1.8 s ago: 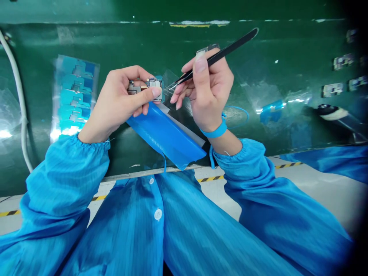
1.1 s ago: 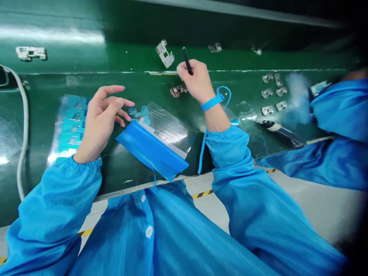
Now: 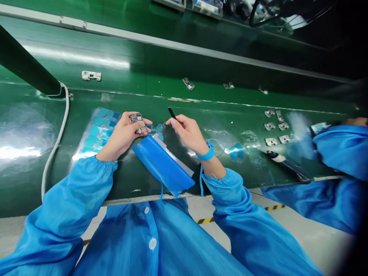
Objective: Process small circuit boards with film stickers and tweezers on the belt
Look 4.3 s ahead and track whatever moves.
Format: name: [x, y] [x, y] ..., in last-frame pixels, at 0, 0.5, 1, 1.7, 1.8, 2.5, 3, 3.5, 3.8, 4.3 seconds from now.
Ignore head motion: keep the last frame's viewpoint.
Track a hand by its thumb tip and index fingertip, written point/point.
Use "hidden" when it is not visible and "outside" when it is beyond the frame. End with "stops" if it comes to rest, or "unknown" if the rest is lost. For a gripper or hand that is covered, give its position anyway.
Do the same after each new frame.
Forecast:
black tweezers: [172, 114] [177, 123] [176, 123] [175, 124] stops
small shielded circuit board: [139, 123] [149, 137] [150, 137] [149, 137] [149, 137] [153, 139] stops
left hand: [147, 122]/[140, 114] [158, 141]/[154, 142] [159, 142]/[154, 144] [158, 142]/[155, 137] [158, 141]/[155, 134] [160, 142]/[162, 142] stops
right hand: [170, 118]/[165, 123] [169, 122]/[168, 125] [168, 122]/[167, 126] [169, 119]/[168, 126] [171, 118]/[168, 126] [167, 126]/[165, 131] stops

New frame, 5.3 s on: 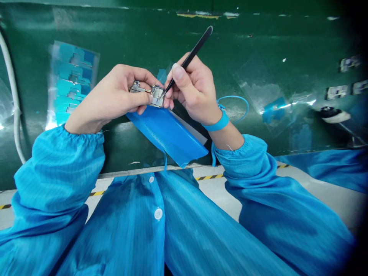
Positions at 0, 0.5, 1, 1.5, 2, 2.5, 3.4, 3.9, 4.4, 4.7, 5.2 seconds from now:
black tweezers: [187, 61] [188, 61] [187, 61] [188, 60] [191, 57] [192, 56] [219, 41] [201, 33] outside outside [164, 19]
small shielded circuit board: [148, 93] [148, 93] [148, 94] [149, 93] [151, 90] [154, 89] [158, 74] [154, 54] outside outside hidden
left hand: [162, 100]/[163, 96] [164, 100]/[163, 95] [166, 100]/[164, 96] [162, 101]/[164, 95] [165, 104]/[164, 94] [165, 104]/[165, 91] [167, 90]/[170, 75] [162, 76]/[165, 59] [140, 29]/[131, 70] [112, 6]/[125, 39] [100, 1]/[115, 9]
right hand: [171, 58]/[170, 78] [169, 62]/[171, 77] [170, 63]/[171, 78] [172, 63]/[172, 79] [175, 62]/[172, 75] [177, 60]/[172, 76] [201, 33]/[193, 52] [188, 45]/[176, 65] outside outside [147, 28]/[150, 49]

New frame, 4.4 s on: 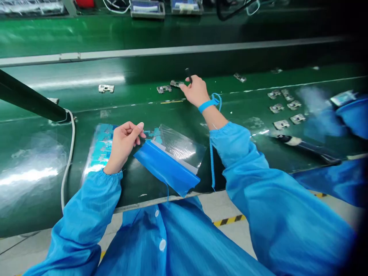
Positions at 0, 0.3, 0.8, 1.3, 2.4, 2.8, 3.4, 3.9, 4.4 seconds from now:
black tweezers: [189, 75] [175, 76] [156, 114] [168, 127] [166, 131] [169, 130] [170, 129] stops
small shielded circuit board: [164, 89] [166, 88] [122, 123] [145, 143] [149, 143] stops
left hand: [146, 123]/[142, 135] [135, 118]/[139, 124] [131, 117]/[135, 114] [155, 147]/[150, 154] [154, 143]/[156, 142] [158, 146]/[160, 142] stops
right hand: [177, 88]/[181, 88] [166, 93]/[170, 86] [149, 119]/[151, 124] [158, 128]/[161, 131] [160, 131]/[160, 138] [158, 129]/[162, 136] [160, 132]/[164, 136] stops

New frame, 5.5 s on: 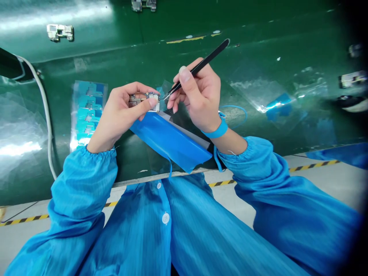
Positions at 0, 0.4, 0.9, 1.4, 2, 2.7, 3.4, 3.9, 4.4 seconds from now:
black tweezers: [197, 69] [201, 67] [206, 63] [191, 74] outside outside [192, 74] [177, 98] [178, 99]
small shielded circuit board: [144, 101] [143, 96] [142, 95] [142, 97] [195, 5] outside stops
small shielded circuit board: [144, 5] [144, 5] [144, 5] [144, 5] [144, 5] [115, 7] [157, 150] hidden hidden
clear sticker sheet with blue backing: [173, 139] [173, 139] [173, 139] [173, 139] [173, 139] [173, 139] [179, 144] stops
left hand: [162, 101]/[160, 96] [162, 104]/[158, 85] [159, 103]/[156, 85] [163, 103]/[158, 89] [140, 89]/[135, 69] [129, 72]/[124, 54] [162, 142]/[168, 133] [159, 166]/[165, 153] [158, 144]/[165, 141]
right hand: [181, 64]/[179, 81] [188, 60]/[183, 78] [193, 65]/[173, 77] [173, 74]/[170, 84] outside/[207, 6] [137, 39]/[159, 35] [181, 84]/[168, 94] [162, 104]/[166, 111] [161, 107]/[167, 113]

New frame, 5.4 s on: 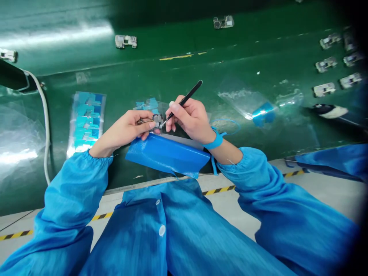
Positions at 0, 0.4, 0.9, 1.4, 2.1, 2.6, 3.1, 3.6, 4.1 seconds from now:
black tweezers: [182, 103] [176, 107] [177, 105] [177, 106] [178, 105] [187, 100] [168, 115] [200, 15] [157, 30]
small shielded circuit board: [151, 121] [153, 125] [152, 124] [152, 124] [152, 124] [150, 124] [143, 128] [190, 35] [198, 32]
small shielded circuit board: [126, 41] [126, 41] [126, 41] [126, 41] [126, 41] [126, 41] [126, 41] [126, 41] [139, 35]
left hand: [164, 127]/[158, 129] [162, 129]/[159, 129] [161, 130]/[161, 130] [162, 132]/[161, 130] [166, 134]/[162, 130] [162, 130]/[160, 128] [166, 132]/[154, 131] [136, 98]/[140, 102] [130, 93]/[131, 85]
right hand: [172, 101]/[170, 115] [162, 105]/[165, 119] [161, 105]/[163, 118] [162, 108]/[163, 119] [164, 111]/[164, 118] [177, 97]/[173, 109] [156, 120]/[161, 123] [187, 28]/[190, 27] [146, 54]/[155, 45]

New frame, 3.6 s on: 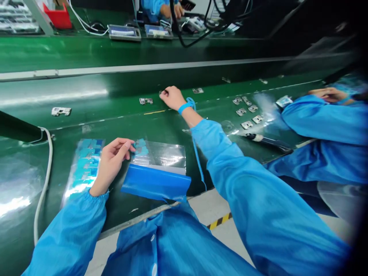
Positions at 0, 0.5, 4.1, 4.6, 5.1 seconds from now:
black tweezers: [166, 92] [141, 102] [158, 128] [163, 141] [158, 147]
small shielded circuit board: [163, 94] [191, 95] stops
small shielded circuit board: [146, 100] [132, 110] [131, 133] [139, 155] [144, 158]
left hand: [131, 142]/[133, 143] [127, 139]/[127, 133] [131, 129]/[132, 125] [146, 159]/[143, 160] [143, 165]/[143, 162]
right hand: [159, 97]/[161, 96] [135, 113]/[141, 108] [153, 129]/[151, 129] [156, 141]/[155, 147] [150, 151]/[152, 155]

